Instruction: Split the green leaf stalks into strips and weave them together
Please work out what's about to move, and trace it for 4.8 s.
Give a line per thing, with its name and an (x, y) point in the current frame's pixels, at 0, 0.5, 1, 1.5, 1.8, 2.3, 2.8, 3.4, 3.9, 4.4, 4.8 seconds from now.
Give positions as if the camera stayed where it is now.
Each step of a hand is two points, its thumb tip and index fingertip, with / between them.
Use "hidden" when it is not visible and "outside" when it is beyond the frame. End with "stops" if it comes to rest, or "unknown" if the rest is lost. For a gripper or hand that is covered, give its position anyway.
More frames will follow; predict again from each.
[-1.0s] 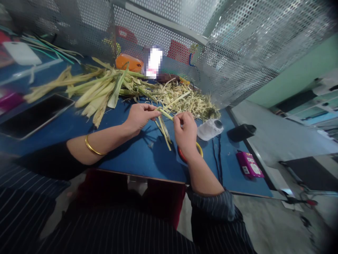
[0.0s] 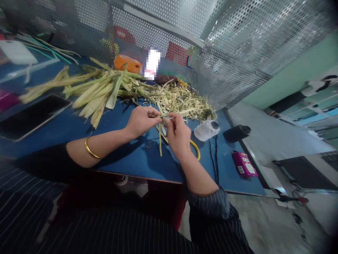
woven bunch of green leaf strips: (163, 119) (163, 122) (165, 138) (164, 135) (164, 136) (158, 116) (157, 115) (158, 114) (157, 113) (159, 113) (157, 111)
left hand: (162, 121)/(161, 119) (161, 126)/(163, 129) (162, 140)/(160, 143) (166, 140)/(159, 142) (168, 139)/(161, 143) (164, 115)/(158, 120) (161, 113)/(157, 117) (164, 112)/(161, 116) (161, 108)/(160, 113) (162, 110)/(157, 111) (159, 107)/(155, 111)
right hand: (167, 121)/(166, 120) (161, 109)/(166, 116) (169, 103)/(173, 112) (177, 100)/(176, 108) (177, 101)/(175, 107) (170, 105)/(168, 113) (181, 103)/(178, 108) (152, 119)/(151, 127) (153, 125)/(155, 130) (162, 115)/(163, 119) (164, 118)/(163, 124)

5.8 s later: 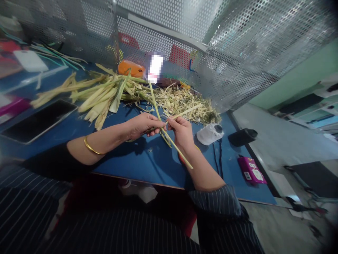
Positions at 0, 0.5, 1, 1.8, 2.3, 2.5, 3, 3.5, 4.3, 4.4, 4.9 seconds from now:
woven bunch of green leaf strips: (163, 126) (162, 126) (165, 136) (161, 119) (159, 118) (159, 115) (158, 120) (162, 126) (162, 133) (163, 134) (163, 125)
left hand: (167, 125)/(163, 130) (167, 127)/(161, 132) (167, 138)/(161, 144) (166, 119)/(165, 118) (161, 117)/(162, 116) (162, 114)/(161, 115) (163, 117)/(162, 119) (166, 121)/(164, 128) (168, 135)/(165, 141) (168, 136)/(165, 142) (166, 123)/(165, 129)
right hand: (168, 118)/(169, 122) (173, 114)/(174, 125) (166, 120)/(168, 128) (159, 125)/(158, 134) (159, 127)/(158, 134) (166, 122)/(167, 120) (158, 131)/(160, 139) (171, 117)/(167, 120) (161, 125)/(162, 127) (162, 125)/(164, 128) (173, 116)/(169, 121)

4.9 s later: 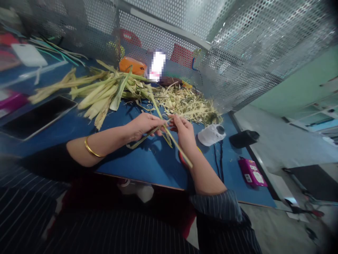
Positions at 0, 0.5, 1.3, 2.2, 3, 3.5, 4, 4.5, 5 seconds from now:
woven bunch of green leaf strips: (165, 124) (160, 119) (156, 112) (155, 110) (167, 137) (158, 122) (160, 119) (159, 120) (164, 126)
left hand: (168, 122)/(166, 128) (163, 116)/(160, 119) (160, 109)/(160, 108) (159, 103)/(159, 108) (167, 141)/(164, 148) (165, 120)/(162, 124) unknown
right hand: (175, 115)/(171, 120) (163, 126)/(166, 133) (154, 132)/(153, 142) (181, 118)/(178, 122) (165, 124)/(164, 122) (159, 134)/(157, 134) (163, 128)/(162, 129) (154, 136)/(152, 131) (172, 120)/(172, 124)

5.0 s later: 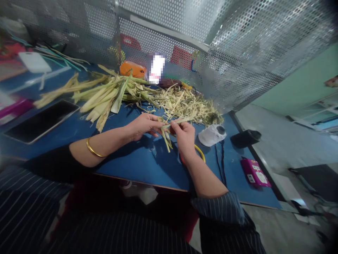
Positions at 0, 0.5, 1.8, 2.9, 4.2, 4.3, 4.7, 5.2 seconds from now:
woven bunch of green leaf strips: (164, 127) (159, 120) (160, 122) (163, 121) (169, 141) (169, 146) (170, 142) (165, 132)
left hand: (169, 126)/(167, 127) (161, 117)/(159, 118) (167, 122)/(162, 122) (163, 122)/(162, 122) (166, 142)/(164, 146) (167, 146)/(165, 149) (171, 145)/(166, 148) (169, 133)/(166, 136)
right hand: (172, 121)/(172, 125) (167, 127)/(161, 123) (164, 128)/(166, 132) (169, 133)/(169, 140) (169, 126)/(175, 131) (172, 123)/(176, 128) (179, 117)/(179, 121) (178, 117)/(178, 119)

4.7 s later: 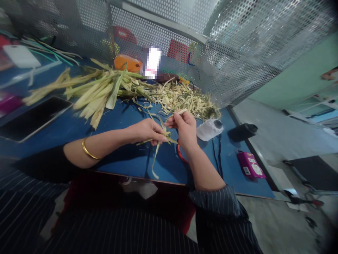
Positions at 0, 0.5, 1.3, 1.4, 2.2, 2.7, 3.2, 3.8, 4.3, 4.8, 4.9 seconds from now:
woven bunch of green leaf strips: (166, 137) (161, 127) (158, 118) (158, 118) (156, 115) (159, 117) (163, 123) (164, 127) (161, 123) (163, 128) (164, 128)
left hand: (168, 140)/(162, 144) (166, 128)/(162, 131) (163, 120)/(158, 123) (163, 119)/(159, 122) (161, 108)/(155, 116) (161, 118)/(159, 118) (167, 120)/(160, 127) (167, 125)/(160, 132) (165, 120)/(159, 126) (167, 128)/(160, 133) (167, 128)/(160, 134)
right hand: (175, 111)/(176, 115) (175, 112)/(175, 114) (153, 132)/(149, 131) (153, 132)/(151, 134) (160, 124)/(163, 119) (167, 123)/(168, 130) (166, 117)/(167, 124) (170, 116)/(171, 122) (162, 129)/(166, 135) (176, 111)/(176, 123) (183, 109)/(182, 119)

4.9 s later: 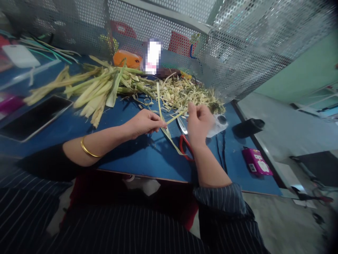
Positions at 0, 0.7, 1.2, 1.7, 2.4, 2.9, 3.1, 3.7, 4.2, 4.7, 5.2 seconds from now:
woven bunch of green leaf strips: (165, 125) (161, 112) (162, 115) (160, 113) (160, 117) (162, 117) (166, 121) (160, 113) (153, 101) (158, 108) (155, 108)
left hand: (169, 125)/(161, 131) (166, 112)/(165, 115) (166, 115)/(164, 112) (162, 113)/(162, 112) (163, 115)/(158, 120) (166, 114)/(159, 122) (169, 121)/(160, 128) (162, 113)/(152, 119) (158, 99)/(158, 100) (160, 106)/(160, 107) (159, 107)/(159, 111)
right hand: (185, 105)/(184, 116) (171, 118)/(170, 122) (161, 124)/(164, 131) (159, 124)/(161, 130) (162, 124)/(165, 134) (170, 113)/(169, 119) (170, 115)/(171, 125) (157, 96)/(160, 105) (162, 111)/(161, 116) (151, 118)/(151, 125) (151, 121)/(152, 130)

